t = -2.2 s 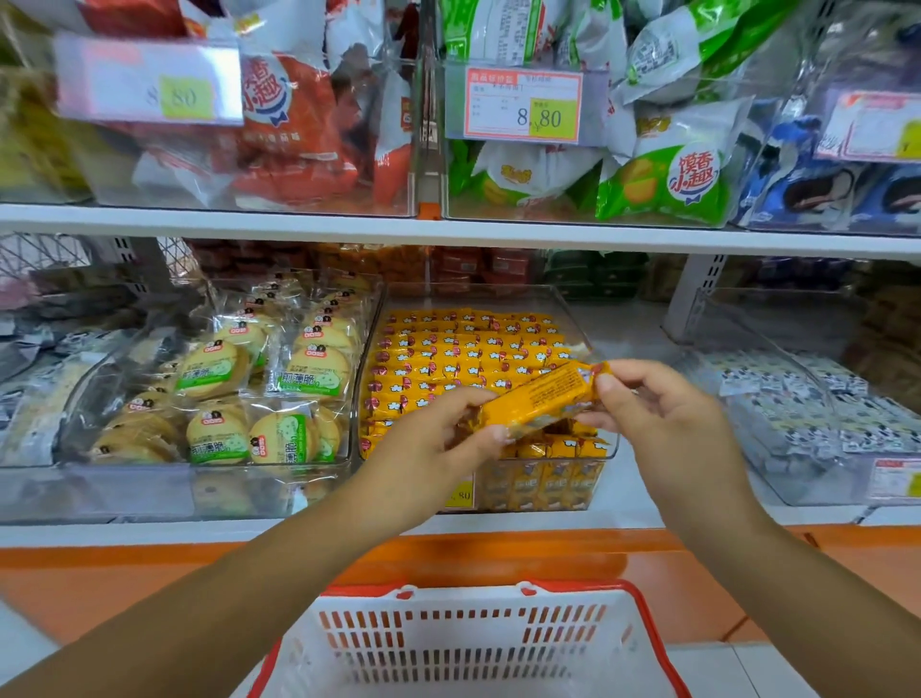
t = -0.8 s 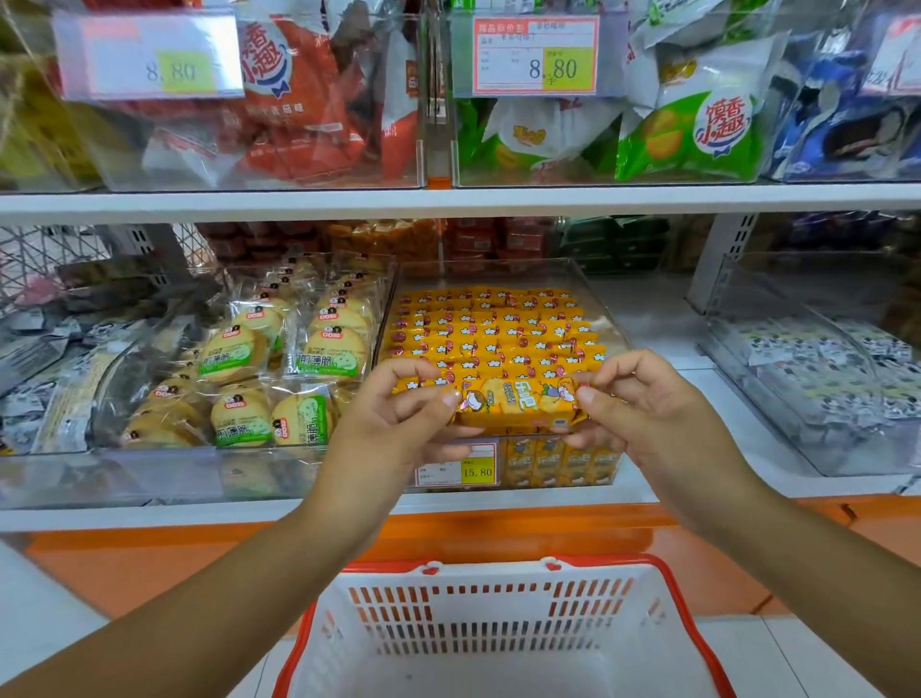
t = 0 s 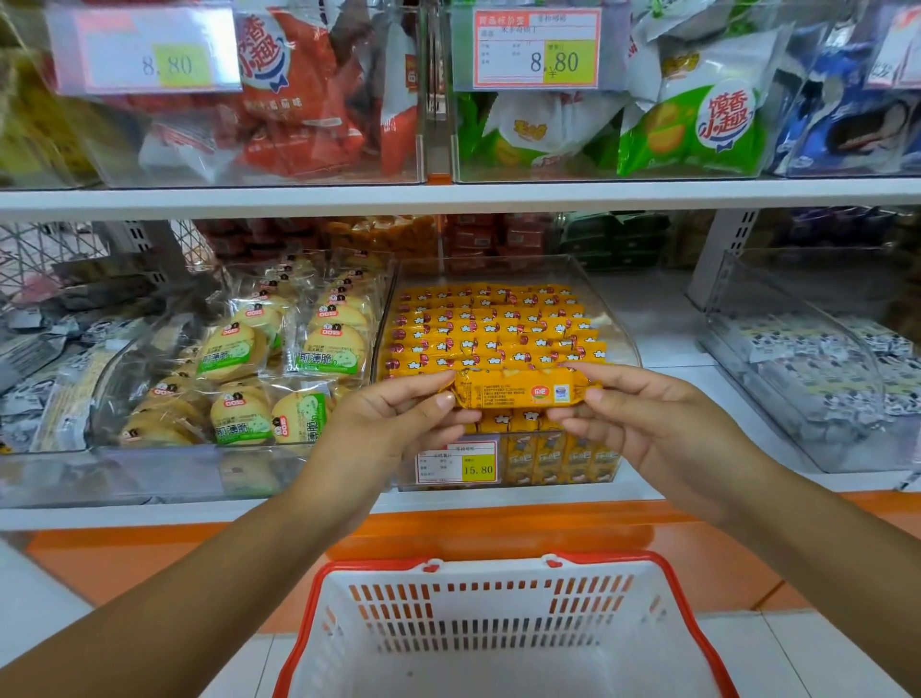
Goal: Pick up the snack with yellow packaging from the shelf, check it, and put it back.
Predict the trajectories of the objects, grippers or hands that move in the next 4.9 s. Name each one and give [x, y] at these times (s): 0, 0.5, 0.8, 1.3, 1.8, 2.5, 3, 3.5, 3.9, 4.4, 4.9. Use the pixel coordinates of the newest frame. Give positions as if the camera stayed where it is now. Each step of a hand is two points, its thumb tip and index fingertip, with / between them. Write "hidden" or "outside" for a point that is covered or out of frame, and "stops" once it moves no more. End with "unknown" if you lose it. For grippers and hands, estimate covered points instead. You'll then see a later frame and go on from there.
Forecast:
yellow wrapped snack bar: [518, 389] [520, 398] [521, 393] [517, 393] [535, 397] [593, 370] [578, 400] hidden hidden hidden hidden
yellow wrapped snack bar: hidden hidden hidden hidden hidden hidden [549, 396] [565, 364] [543, 363] [519, 397] [526, 394]
left hand: [448, 400]/[459, 363] [450, 392]/[437, 388] [457, 404]/[462, 383] [450, 402]/[460, 383] [475, 408]/[481, 421] [532, 391]/[530, 369] [530, 413]/[520, 367] [533, 411]/[521, 359] [502, 387]/[498, 347] [450, 405]/[466, 380] [455, 417]/[469, 374]
right hand: [590, 399]/[564, 360] [584, 392]/[589, 389] [583, 390]/[568, 376] [588, 395]/[560, 368] [584, 378]/[571, 378] [605, 353]/[590, 334] [553, 368]/[547, 358] [588, 327]/[584, 333] [604, 347]/[609, 351] [570, 396]/[571, 383] [580, 406]/[563, 371]

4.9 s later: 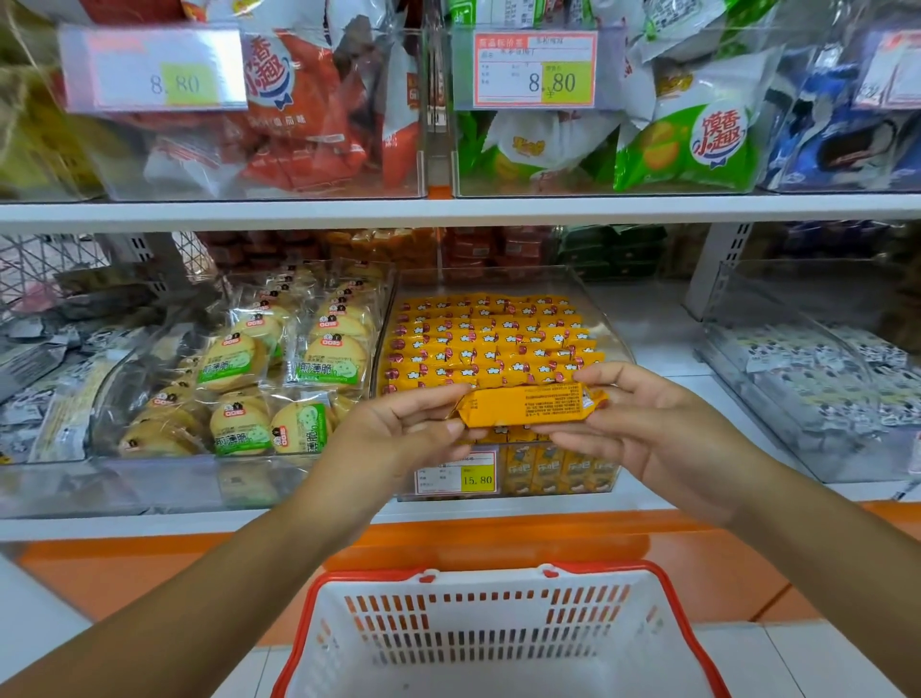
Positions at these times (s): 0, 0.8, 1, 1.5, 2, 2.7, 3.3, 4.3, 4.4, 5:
yellow wrapped snack bar: [525, 404] [507, 399] [506, 402] [511, 397] [511, 400] [515, 397] [521, 388] [551, 401] [549, 405] hidden
yellow wrapped snack bar: hidden hidden hidden hidden hidden hidden hidden [521, 401] [521, 401] [528, 372]
left hand: [455, 427]/[468, 385] [449, 408]/[452, 385] [448, 418]/[449, 392] [446, 422]/[455, 379] [445, 408]/[436, 414] [447, 409]/[461, 383] [458, 410]/[469, 370] [495, 405]/[498, 389] [491, 412]/[497, 390] [492, 414]/[493, 374]
right hand: [579, 417]/[561, 382] [567, 412]/[560, 391] [567, 417]/[561, 393] [580, 415]/[558, 378] [582, 402]/[590, 404] [577, 401]/[565, 375] [581, 395]/[566, 366] [545, 400]/[534, 388] [542, 393]/[534, 403] [541, 337]/[540, 341]

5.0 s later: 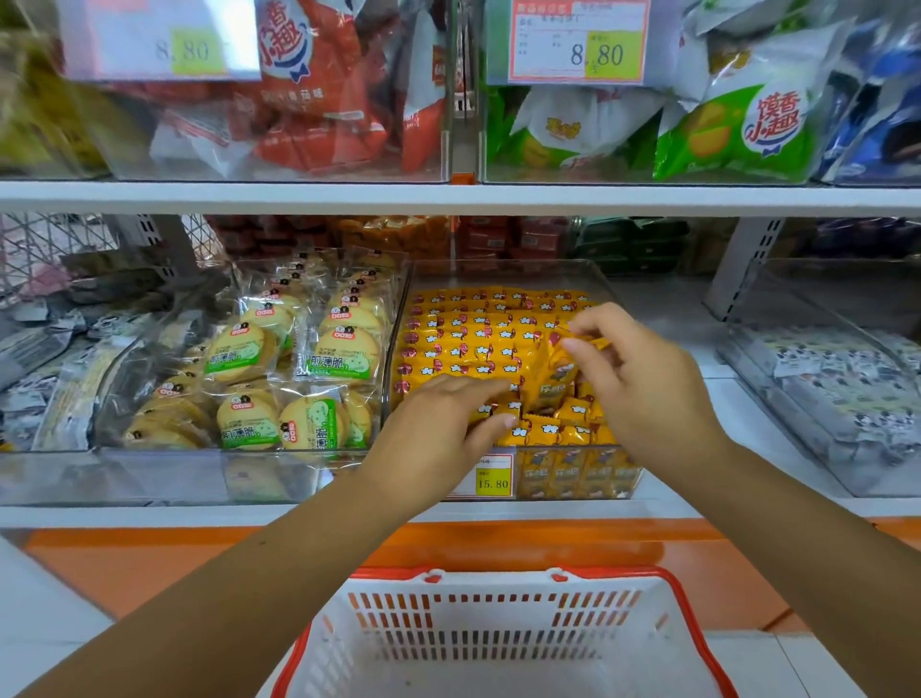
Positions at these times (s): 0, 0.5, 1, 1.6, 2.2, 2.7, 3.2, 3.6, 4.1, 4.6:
yellow wrapped snack bar: [551, 373] [551, 362] [530, 390] [531, 394] [529, 392] [531, 395] [529, 404] [529, 392] [527, 393] [549, 385]
left hand: [510, 415]/[511, 373] [503, 376]/[493, 350] [458, 395]/[461, 356] [455, 396]/[471, 394] [465, 400]/[468, 374] [456, 405]/[472, 377] [462, 407]/[455, 421] [467, 395]/[470, 371] [459, 395]/[473, 379] [488, 389]/[503, 391]
right hand: [566, 336]/[565, 340] [622, 358]/[624, 359] [594, 386]/[579, 373] [604, 396]/[613, 399] [591, 407]/[581, 381] [604, 397]/[582, 377] [591, 397]/[609, 413] [594, 396]/[582, 379] [597, 398]/[578, 373] [598, 368]/[587, 369]

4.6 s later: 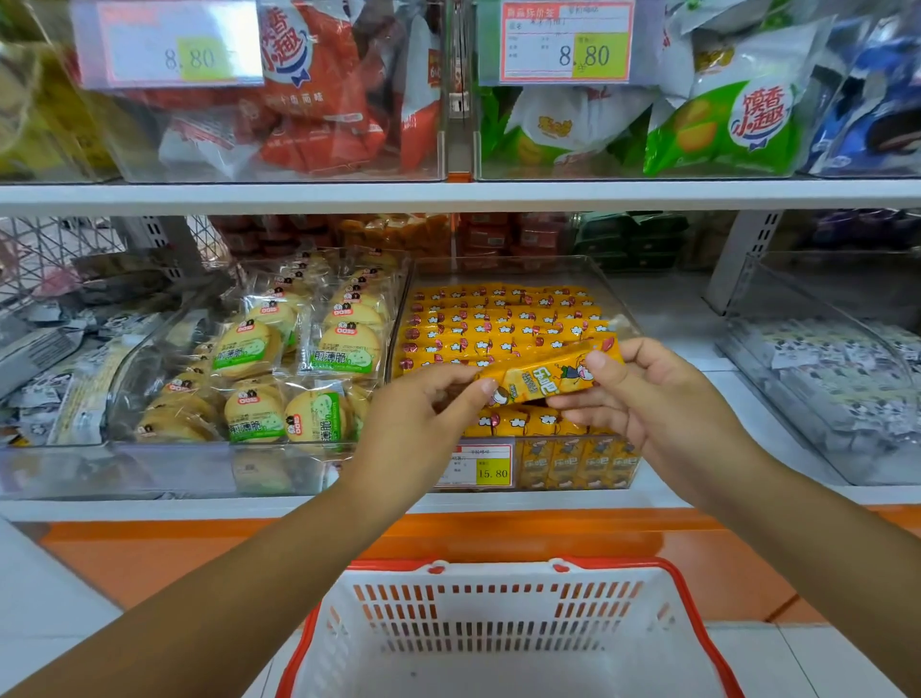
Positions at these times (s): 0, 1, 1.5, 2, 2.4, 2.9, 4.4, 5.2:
yellow wrapped snack bar: [545, 376] [506, 398] hidden hidden hidden hidden hidden hidden
yellow wrapped snack bar: hidden hidden [518, 366] [526, 391] [528, 387] [521, 389] stops
left hand: [487, 381]/[501, 383] [479, 437]/[484, 389] [477, 411]/[482, 356] [467, 405]/[469, 367] [459, 405]/[471, 357] [448, 378]/[445, 397] [450, 377]/[439, 375] [455, 402]/[463, 372]
right hand: [592, 358]/[582, 361] [494, 392]/[493, 390] [583, 338]/[572, 341] [584, 392]/[583, 376] [596, 387]/[572, 367] [584, 383]/[608, 386] [590, 384]/[587, 383] [590, 390]/[571, 353]

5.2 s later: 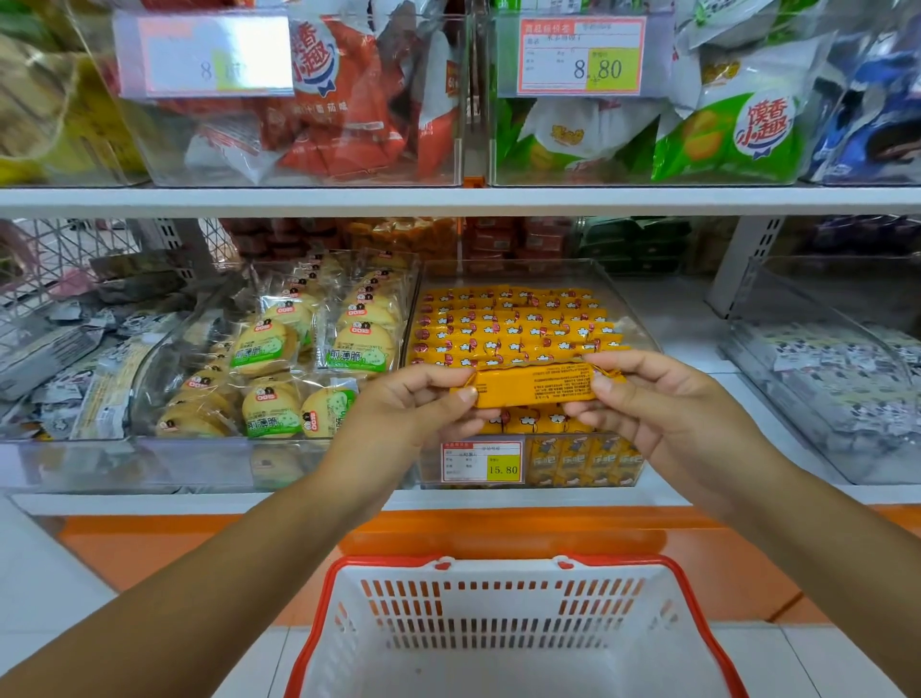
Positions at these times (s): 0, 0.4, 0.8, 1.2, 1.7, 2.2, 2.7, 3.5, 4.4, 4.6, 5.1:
yellow wrapped snack bar: [531, 386] [539, 393] [558, 357] [521, 394] hidden hidden hidden hidden hidden hidden hidden
yellow wrapped snack bar: hidden hidden hidden [490, 396] [484, 388] [518, 382] [526, 392] [516, 395] [521, 384] [518, 388] [514, 392]
left hand: [470, 398]/[477, 371] [473, 392]/[475, 417] [479, 448]/[468, 401] [464, 459]/[466, 402] [461, 465]/[462, 404] [471, 408]/[477, 369] [458, 400]/[474, 373] [447, 385]/[443, 391] [446, 391]/[460, 364] [448, 395]/[456, 383] [447, 380]/[455, 372]
right hand: [600, 388]/[581, 352] [590, 373]/[577, 369] [575, 342]/[580, 324] [502, 396]/[505, 390] [481, 362]/[481, 374] [583, 364]/[574, 369] [589, 388]/[572, 372] [580, 393]/[596, 383] [587, 400]/[559, 375] [584, 396]/[566, 386] [575, 383]/[573, 370]

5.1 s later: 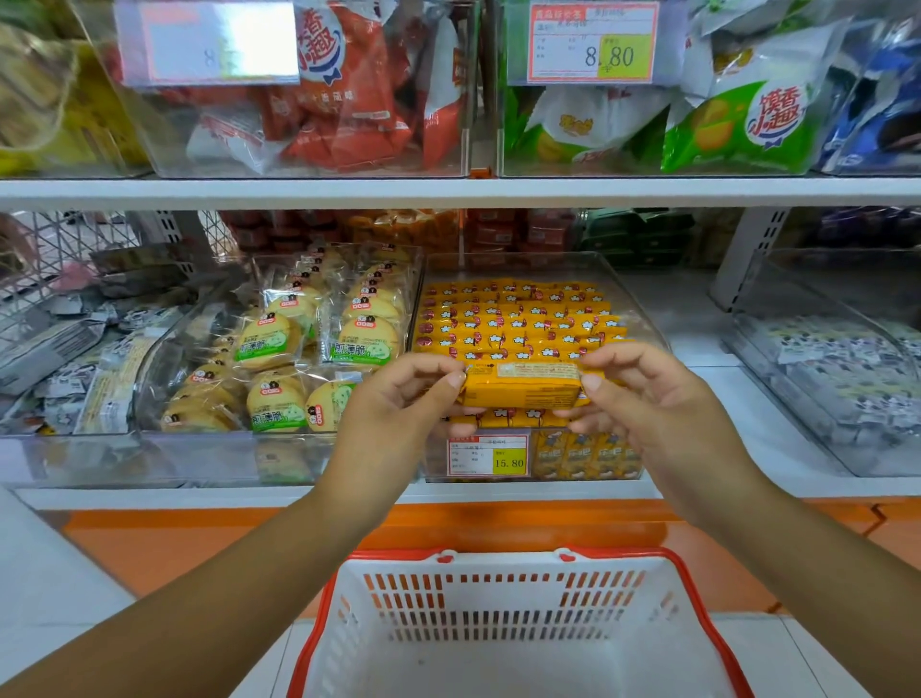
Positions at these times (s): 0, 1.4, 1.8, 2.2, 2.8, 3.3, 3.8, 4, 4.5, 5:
yellow wrapped snack bar: [521, 386] [518, 369] [507, 355] [504, 355] [487, 391] hidden hidden hidden hidden hidden
yellow wrapped snack bar: hidden hidden hidden hidden hidden [486, 368] [517, 396] [502, 403] [504, 388] [509, 392]
left hand: [454, 374]/[462, 365] [459, 379]/[465, 382] [443, 438]/[444, 395] [439, 464]/[444, 410] [442, 478]/[442, 409] [459, 423]/[444, 358] [482, 415]/[478, 393] [468, 411]/[457, 389] [435, 396]/[455, 361] [437, 391]/[439, 384]
right hand: [583, 376]/[581, 363] [564, 353]/[556, 341] [513, 332]/[510, 324] [503, 332]/[504, 326] [454, 392]/[458, 390] [530, 346]/[528, 345] [572, 376]/[576, 372] [552, 392]/[560, 381] [569, 387]/[542, 384] [566, 387]/[585, 393]

